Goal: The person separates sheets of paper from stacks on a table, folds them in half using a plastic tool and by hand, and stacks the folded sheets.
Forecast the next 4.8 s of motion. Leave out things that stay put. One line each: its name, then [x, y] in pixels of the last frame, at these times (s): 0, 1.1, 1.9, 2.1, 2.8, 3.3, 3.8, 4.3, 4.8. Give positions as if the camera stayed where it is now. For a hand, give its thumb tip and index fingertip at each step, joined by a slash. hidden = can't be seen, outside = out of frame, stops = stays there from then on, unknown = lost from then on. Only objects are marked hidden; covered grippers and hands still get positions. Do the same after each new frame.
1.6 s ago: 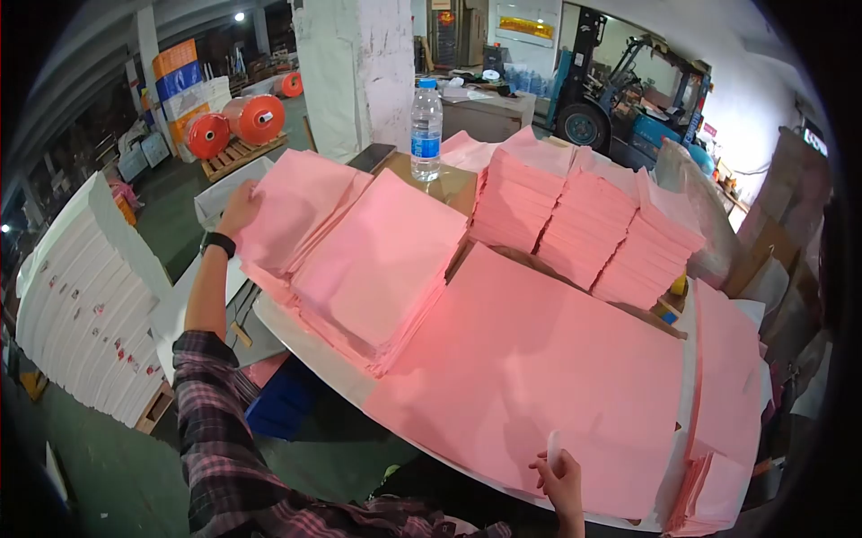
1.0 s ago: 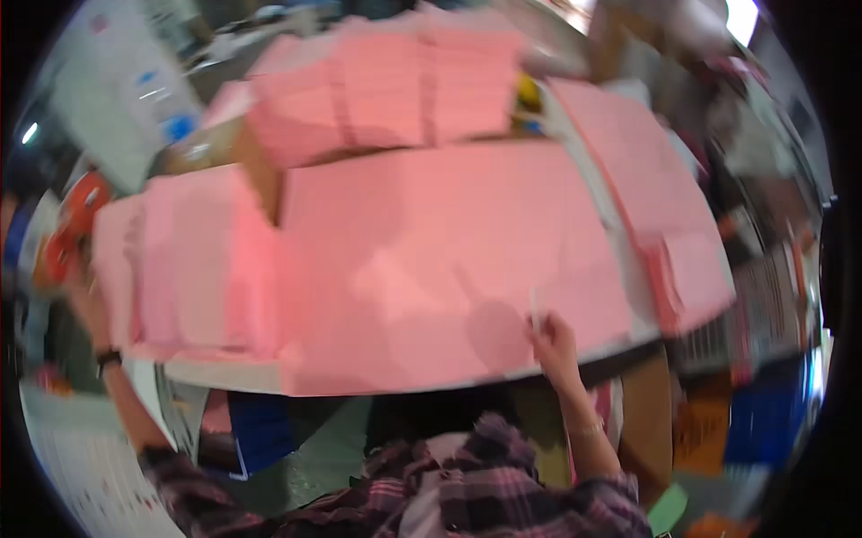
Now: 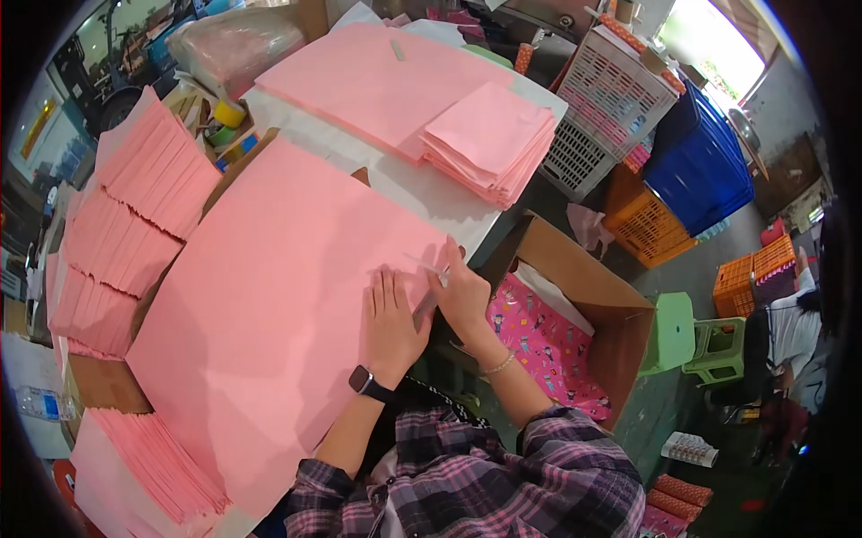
white plastic folding tool: [428, 268] [423, 284] [430, 300] hidden hidden hidden hidden hidden hidden
pink paper sheet: [283, 316] [281, 313] [281, 309] [274, 312] [266, 324] [253, 345] [251, 350] stops
left hand: [424, 311]/[397, 272] [408, 303]/[384, 278] [429, 314]/[408, 275] [412, 318]/[385, 277] [248, 456]/[209, 442] [220, 450]/[194, 438] [216, 451]/[193, 440] [217, 452]/[195, 439] [212, 447]/[194, 441]
right hand: [437, 270]/[450, 245] [415, 283]/[426, 243] [435, 260]/[439, 266] [419, 265]/[431, 259] [288, 423]/[276, 415] [265, 480]/[257, 474] [260, 495]/[248, 489] stops

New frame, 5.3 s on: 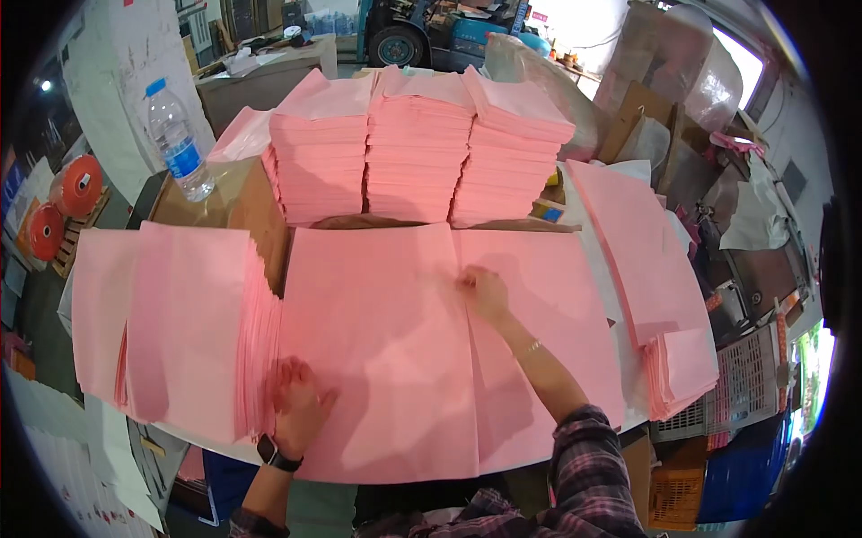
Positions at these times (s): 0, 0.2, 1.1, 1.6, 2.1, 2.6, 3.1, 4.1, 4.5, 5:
white plastic folding tool: [454, 277] [465, 223] [485, 474] [495, 497] [583, 284] [557, 388] [556, 385] [559, 404] [573, 411] [553, 410]
pink paper sheet: [380, 350] [382, 347] [395, 374] [399, 382] [442, 369] [443, 372] [447, 365] [460, 367] stops
left hand: [333, 391]/[301, 365] [334, 391]/[301, 364] [322, 380]/[307, 370] [347, 411]/[340, 379] [317, 395]/[344, 391] [346, 396]/[349, 395] [346, 393]/[343, 393] [461, 413]/[451, 407] [460, 413]/[455, 401] [467, 387]/[451, 385]
right hand: [462, 281]/[464, 280] [470, 230]/[472, 228] [493, 473]/[490, 456] [506, 490]/[492, 483] [567, 297]/[568, 308] [534, 401]/[531, 410] [533, 397]/[529, 406] [556, 405]/[557, 404] [576, 424]/[579, 421] [348, 525]/[341, 519]

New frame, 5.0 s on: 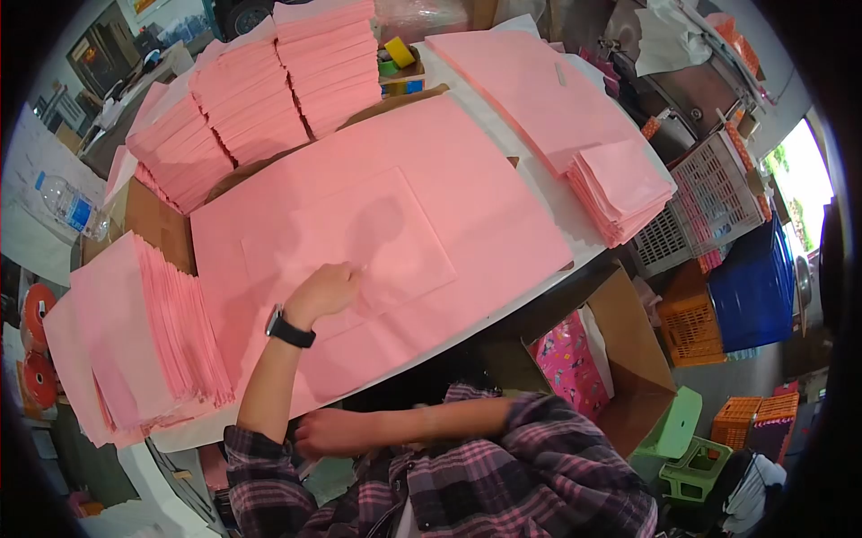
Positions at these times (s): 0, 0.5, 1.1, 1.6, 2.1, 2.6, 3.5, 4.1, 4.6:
white plastic folding tool: [470, 263] [446, 270] [446, 275] [447, 221] [441, 223] [445, 223] [514, 228] [380, 356] [401, 304]
pink paper sheet: [350, 253] [334, 264] [368, 305] [348, 260] [349, 259] [349, 260] [352, 264] [337, 310] [118, 396]
left hand: [358, 271]/[350, 276] [387, 318]/[358, 286] [356, 370]/[358, 337] [318, 295]/[320, 318] [313, 297]/[295, 297] [313, 301]/[282, 274] [323, 342]/[300, 269] [329, 342]/[334, 337] [104, 428]/[102, 421]
right hand: [314, 454]/[308, 450] [460, 286]/[451, 273] [440, 301]/[429, 290] [437, 244]/[443, 250] [432, 248]/[439, 253] [435, 244]/[443, 251] [505, 231]/[510, 229] [382, 366]/[372, 337] [394, 324]/[392, 318]

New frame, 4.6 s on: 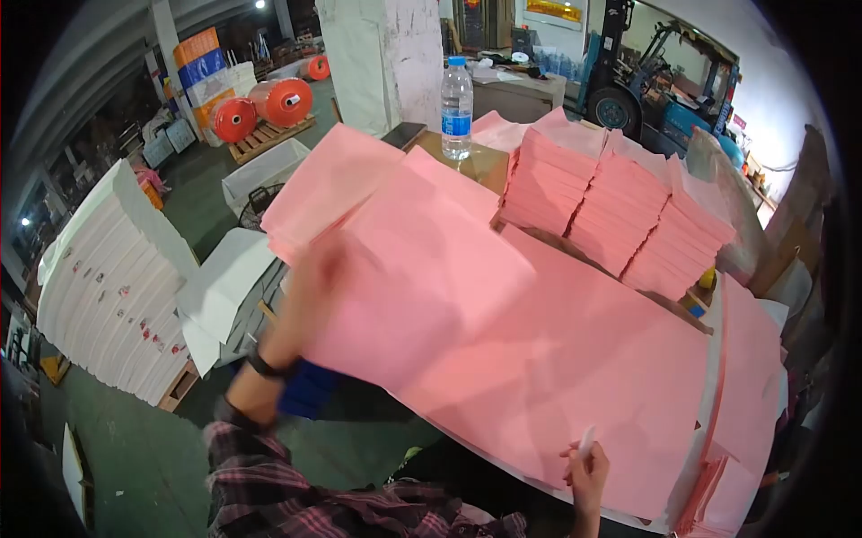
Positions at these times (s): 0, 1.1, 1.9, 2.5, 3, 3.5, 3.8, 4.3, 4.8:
white plastic folding tool: [586, 445] outside outside outside [637, 536] [649, 516] [639, 502] [641, 499] [643, 494]
pink paper sheet: [404, 276] [466, 233] hidden hidden hidden hidden hidden hidden hidden
left hand: [352, 265]/[357, 260] [447, 279]/[436, 245] [591, 502]/[622, 473] [594, 501]/[625, 492] [597, 500]/[629, 489] [597, 503]/[629, 490] [611, 509]/[639, 488] [617, 506]/[645, 481] [617, 506]/[645, 481]
right hand: [569, 451]/[570, 446] [640, 533]/[636, 532] [635, 531]/[629, 528] [634, 532]/[628, 530] [632, 528]/[627, 526] [646, 516]/[659, 517] [633, 512]/[656, 509] [638, 507]/[662, 505] [639, 504]/[658, 499]

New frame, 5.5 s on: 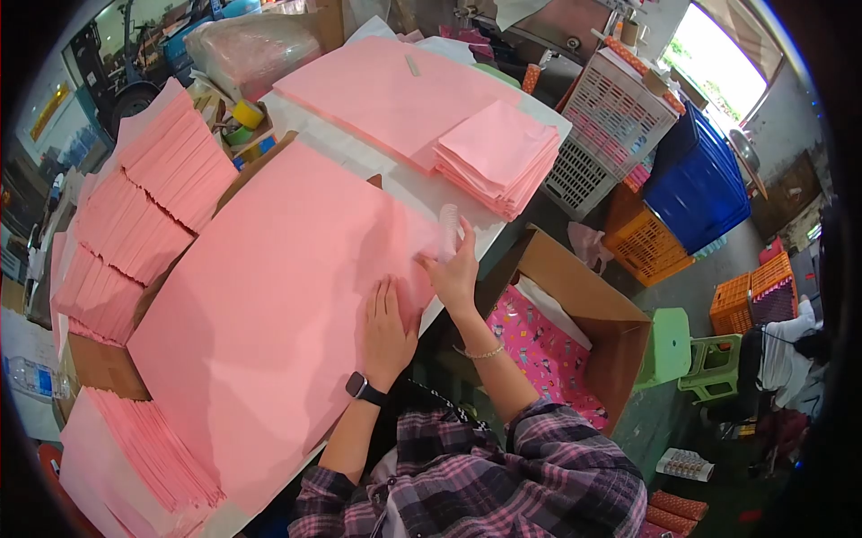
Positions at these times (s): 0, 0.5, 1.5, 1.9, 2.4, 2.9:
white plastic folding tool: [446, 239] [461, 298] [298, 355] [303, 316] [307, 345] [303, 345]
pink paper sheet: [285, 312] [284, 312] [228, 358] [230, 359] [236, 366] [236, 368]
left hand: [416, 311]/[393, 281] [416, 312]/[403, 280] [225, 434]/[202, 413] [301, 377]/[279, 347] [313, 369]/[295, 348] [312, 369]/[304, 357]
right hand: [418, 253]/[462, 219] [453, 240]/[446, 252] [294, 357]/[298, 350] [292, 342]/[308, 334] [295, 356]/[301, 349] [294, 360]/[297, 350]

